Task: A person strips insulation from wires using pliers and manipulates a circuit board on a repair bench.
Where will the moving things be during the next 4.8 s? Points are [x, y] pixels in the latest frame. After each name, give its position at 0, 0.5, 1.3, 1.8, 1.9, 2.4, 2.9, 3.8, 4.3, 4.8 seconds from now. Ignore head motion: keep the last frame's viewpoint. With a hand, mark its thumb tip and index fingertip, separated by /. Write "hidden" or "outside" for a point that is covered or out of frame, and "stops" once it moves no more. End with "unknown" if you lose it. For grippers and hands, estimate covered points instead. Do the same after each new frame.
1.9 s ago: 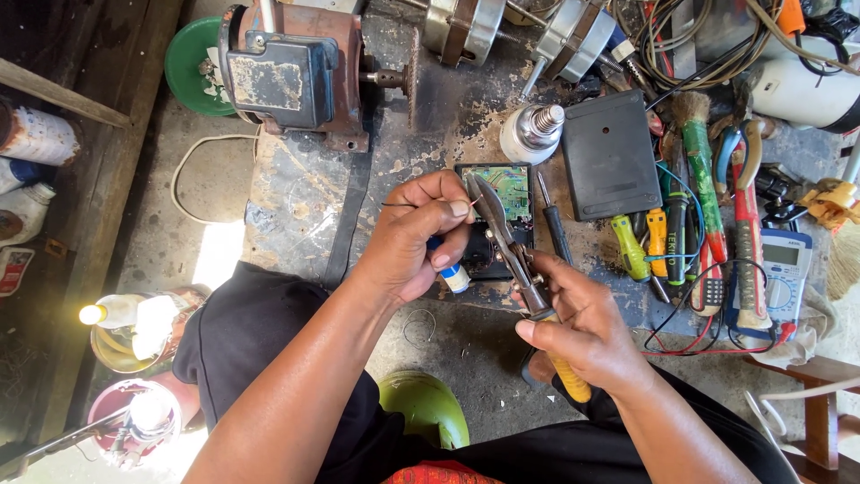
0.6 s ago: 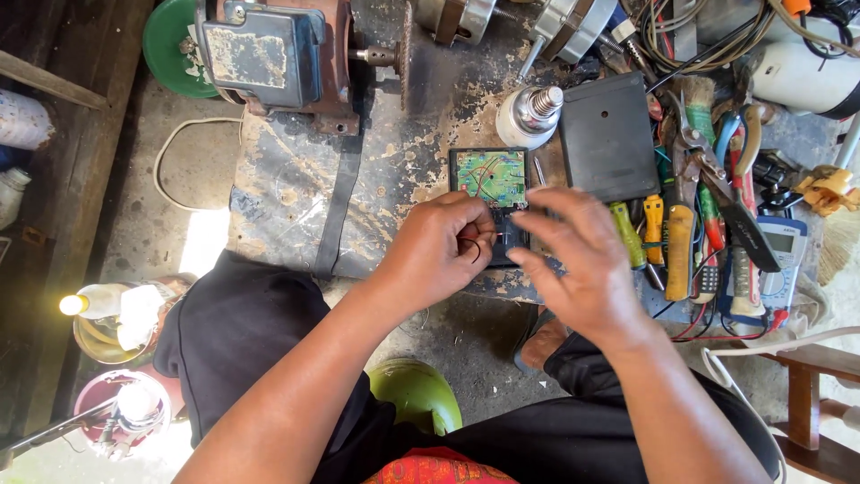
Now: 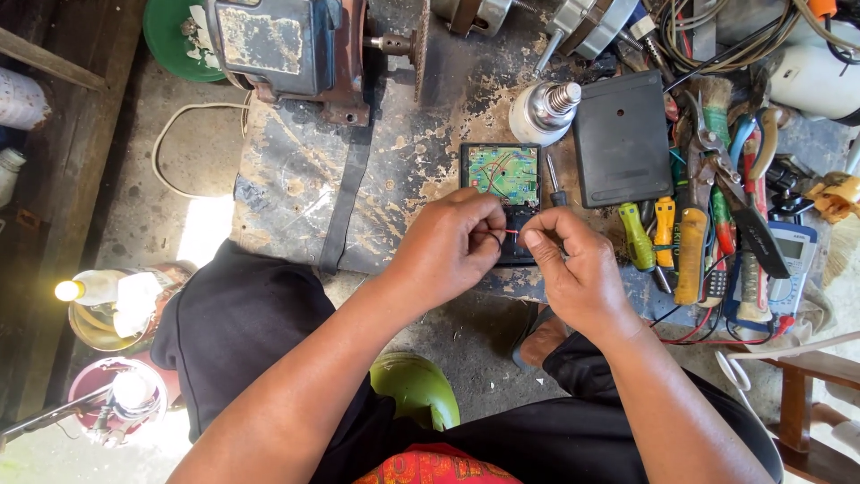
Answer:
blue battery with wire leads: [492, 235] [471, 209] [464, 206] [466, 206] [467, 205] [467, 208] hidden hidden hidden hidden
left hand: [488, 240]/[496, 244] [455, 217]/[460, 212] [455, 206]/[457, 202] [459, 209]/[458, 202] [458, 210]/[457, 203] [454, 211]/[455, 208] [459, 211]/[457, 205] [457, 216]/[458, 206] [462, 215]/[463, 197] [465, 212]/[462, 200]
right hand: [530, 230]/[520, 236] [489, 213]/[495, 208] [487, 208]/[494, 210] [483, 205]/[491, 207] [483, 205]/[492, 208] [484, 207]/[491, 209] stops

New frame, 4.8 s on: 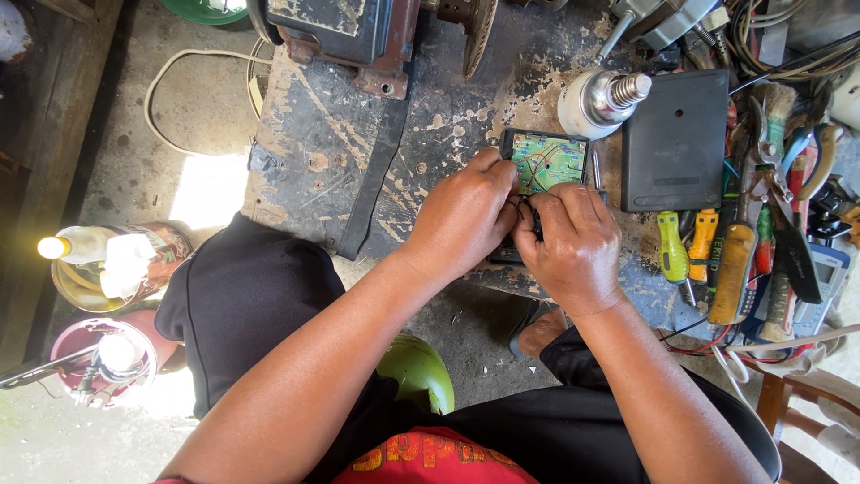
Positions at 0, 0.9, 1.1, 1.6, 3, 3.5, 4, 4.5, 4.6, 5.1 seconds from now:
left hand: [506, 205]/[505, 191] [508, 205]/[505, 187] [508, 204]/[505, 187] [509, 205]/[505, 191] [507, 204]/[510, 191] [507, 204]/[506, 191] [509, 204]/[510, 189] [502, 200]/[509, 186] [499, 198]/[507, 185] [487, 193]/[502, 179]

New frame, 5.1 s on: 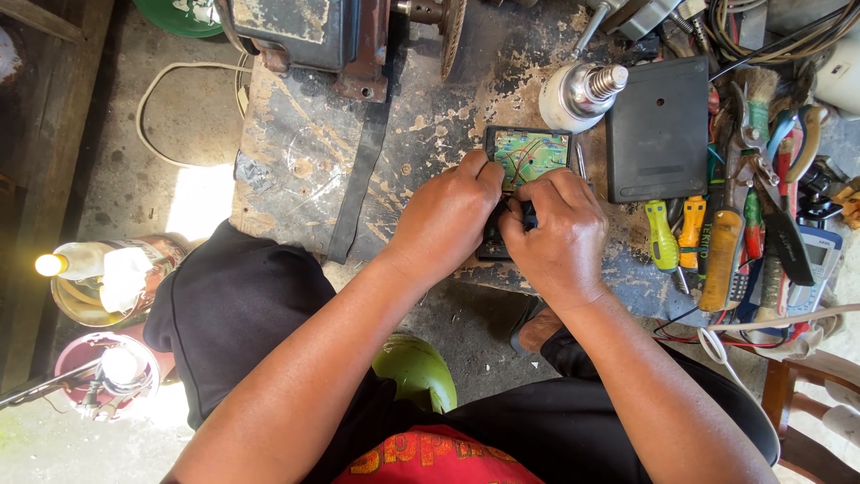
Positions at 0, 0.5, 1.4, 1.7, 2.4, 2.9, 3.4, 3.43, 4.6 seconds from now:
left hand: [471, 192]/[486, 178] [476, 190]/[492, 179] [488, 191]/[495, 189] [485, 194]/[493, 187] stops

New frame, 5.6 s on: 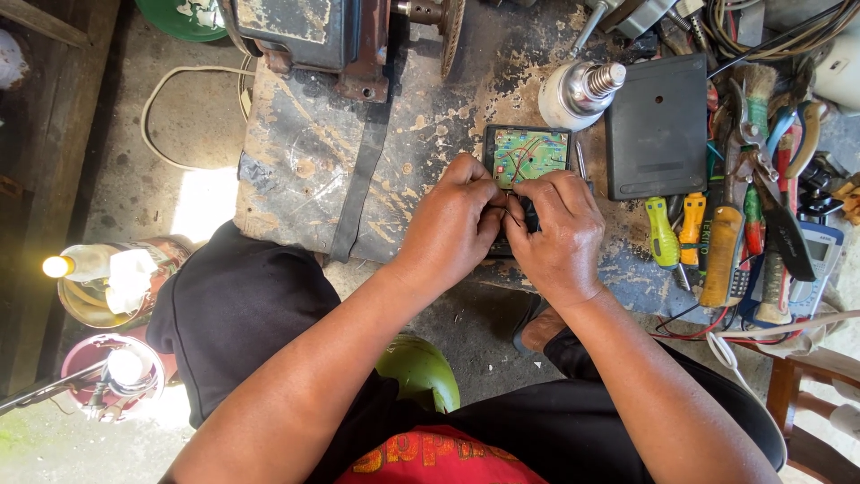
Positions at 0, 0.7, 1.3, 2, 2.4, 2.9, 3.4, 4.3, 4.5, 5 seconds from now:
blue battery with wire leads: [503, 204] [503, 210] [508, 208] [508, 209] [509, 209] [507, 212] [500, 203] [495, 205] [499, 206] [504, 267]
right hand: [516, 194]/[516, 193] [518, 197]/[512, 192] [518, 211]/[511, 190] [529, 214]/[505, 193] [532, 212]/[509, 187] [528, 212]/[508, 192] [529, 203]/[509, 188] [512, 198]/[509, 195] [515, 195]/[514, 197] [506, 210]/[514, 209]

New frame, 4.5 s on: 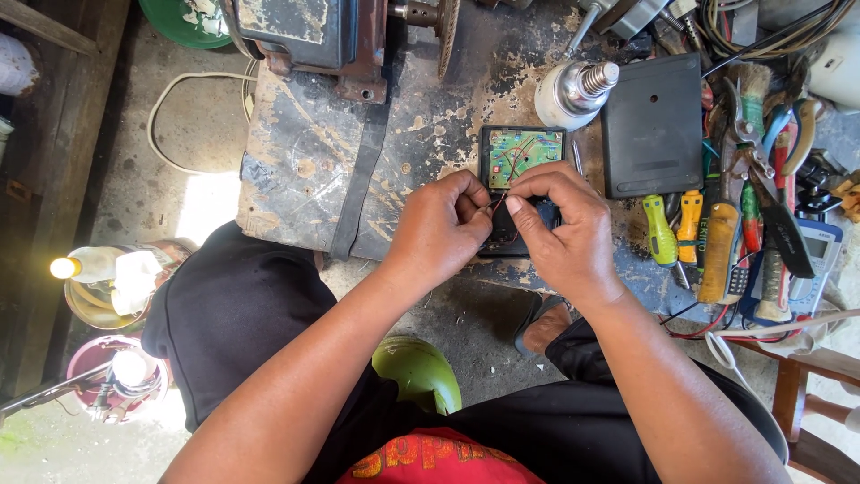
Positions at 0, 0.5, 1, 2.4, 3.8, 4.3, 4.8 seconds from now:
blue battery with wire leads: [496, 206] [501, 266] [515, 264] [528, 265] [525, 246] stops
left hand: [485, 215]/[486, 212] [500, 224]/[500, 215] [493, 216]/[494, 201] [492, 220]/[484, 204] [518, 273]/[492, 202] stops
right hand: [511, 194]/[510, 196] [503, 210]/[510, 208] [521, 195]/[512, 189] stops

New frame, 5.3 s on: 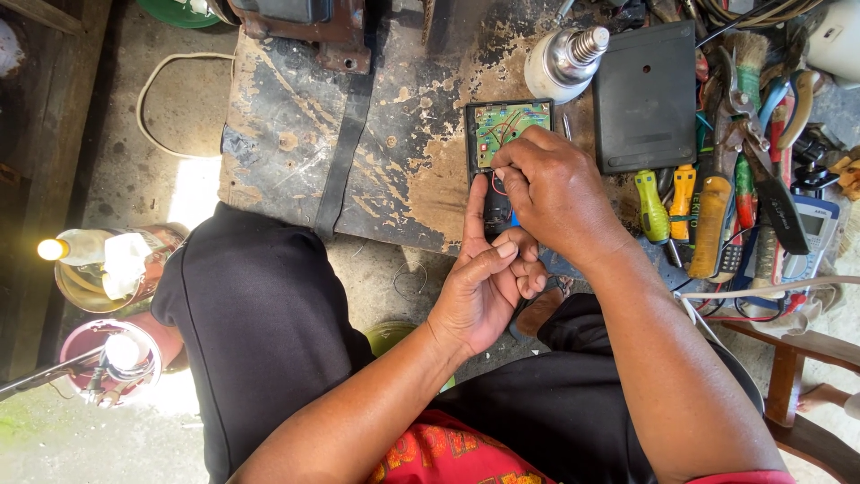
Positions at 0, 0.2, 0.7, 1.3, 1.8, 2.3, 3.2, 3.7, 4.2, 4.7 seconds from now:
blue battery with wire leads: [513, 219] [515, 221] [513, 222] [518, 239] [517, 239] [517, 234] [517, 221] stops
left hand: [512, 247]/[483, 177] [513, 248]/[484, 178] [514, 247]/[484, 179] [494, 197]/[487, 162] [488, 178]/[491, 187] [504, 228]/[483, 177] [516, 234]/[485, 175] [513, 225]/[483, 175] [502, 210]/[479, 171] [486, 208]/[480, 173]

